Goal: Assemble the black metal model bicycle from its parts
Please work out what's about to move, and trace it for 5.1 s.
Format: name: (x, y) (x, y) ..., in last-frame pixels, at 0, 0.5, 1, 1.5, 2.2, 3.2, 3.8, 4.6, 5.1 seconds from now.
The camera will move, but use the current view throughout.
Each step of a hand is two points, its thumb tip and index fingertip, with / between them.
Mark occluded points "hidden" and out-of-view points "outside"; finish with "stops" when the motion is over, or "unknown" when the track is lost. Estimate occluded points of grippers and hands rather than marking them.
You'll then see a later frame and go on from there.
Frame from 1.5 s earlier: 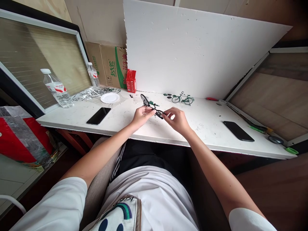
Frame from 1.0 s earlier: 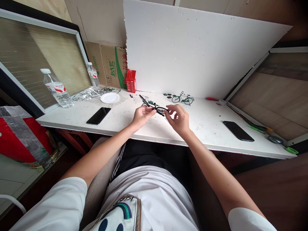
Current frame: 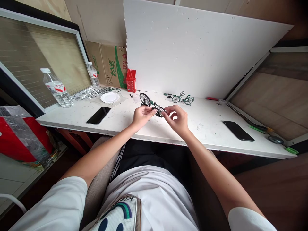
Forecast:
right hand: (163, 113)/(165, 111) (165, 109)/(168, 109) (161, 113)/(163, 112) (163, 111)/(165, 112) (161, 114)/(162, 114) (159, 118)/(157, 111) (163, 117)/(159, 113) (164, 117)/(160, 115) (164, 116)/(160, 112)

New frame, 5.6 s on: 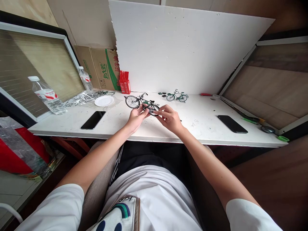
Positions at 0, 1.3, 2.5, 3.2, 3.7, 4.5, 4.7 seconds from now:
black metal model bicycle: (143, 105) (143, 106) (139, 109) (141, 112) (142, 112) (142, 111) (146, 111)
left hand: (150, 109)/(147, 107) (150, 112)/(146, 107) (146, 113)/(143, 110) (147, 116)/(143, 113) (147, 116)/(144, 113) (148, 115)/(145, 112) (151, 116)/(148, 113)
right hand: (156, 116)/(154, 113) (153, 121)/(156, 106) (174, 117)/(167, 113) (171, 114)/(167, 113) (169, 115)/(165, 115) (155, 117)/(158, 107) (153, 116)/(155, 111)

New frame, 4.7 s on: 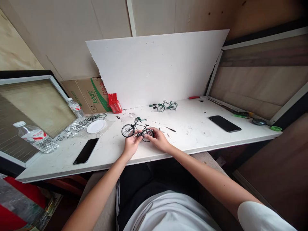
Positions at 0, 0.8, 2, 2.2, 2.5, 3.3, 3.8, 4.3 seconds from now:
black metal model bicycle: (138, 131) (145, 129) (139, 127) (140, 127) (140, 127) (141, 128) (148, 132) (148, 131)
left hand: (143, 136)/(141, 132) (148, 139)/(146, 132) (141, 134)/(138, 134) (141, 135)/(139, 133) (141, 134)/(138, 133) (143, 135)/(139, 133) (148, 139)/(143, 137) (148, 140)/(144, 138)
right hand: (146, 135)/(147, 129) (147, 138)/(146, 130) (156, 126)/(158, 131) (157, 134)/(160, 135) (157, 133)/(158, 135) (149, 133)/(148, 130) (151, 131)/(147, 130) (148, 135)/(148, 134)

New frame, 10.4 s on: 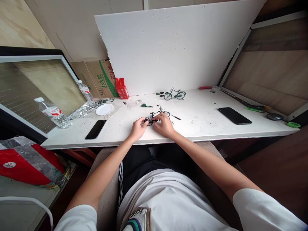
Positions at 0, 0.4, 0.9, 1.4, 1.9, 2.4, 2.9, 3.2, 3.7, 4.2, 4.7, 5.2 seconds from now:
right hand: (155, 122)/(153, 121) (155, 122)/(153, 120) (151, 123)/(150, 123) (151, 124)/(151, 125) (152, 123)/(152, 124) (151, 124)/(151, 122) (153, 125)/(153, 123) (153, 124)/(152, 124) (152, 124)/(151, 124) (167, 121)/(171, 120) (174, 122)/(176, 123) (175, 122)/(177, 122)

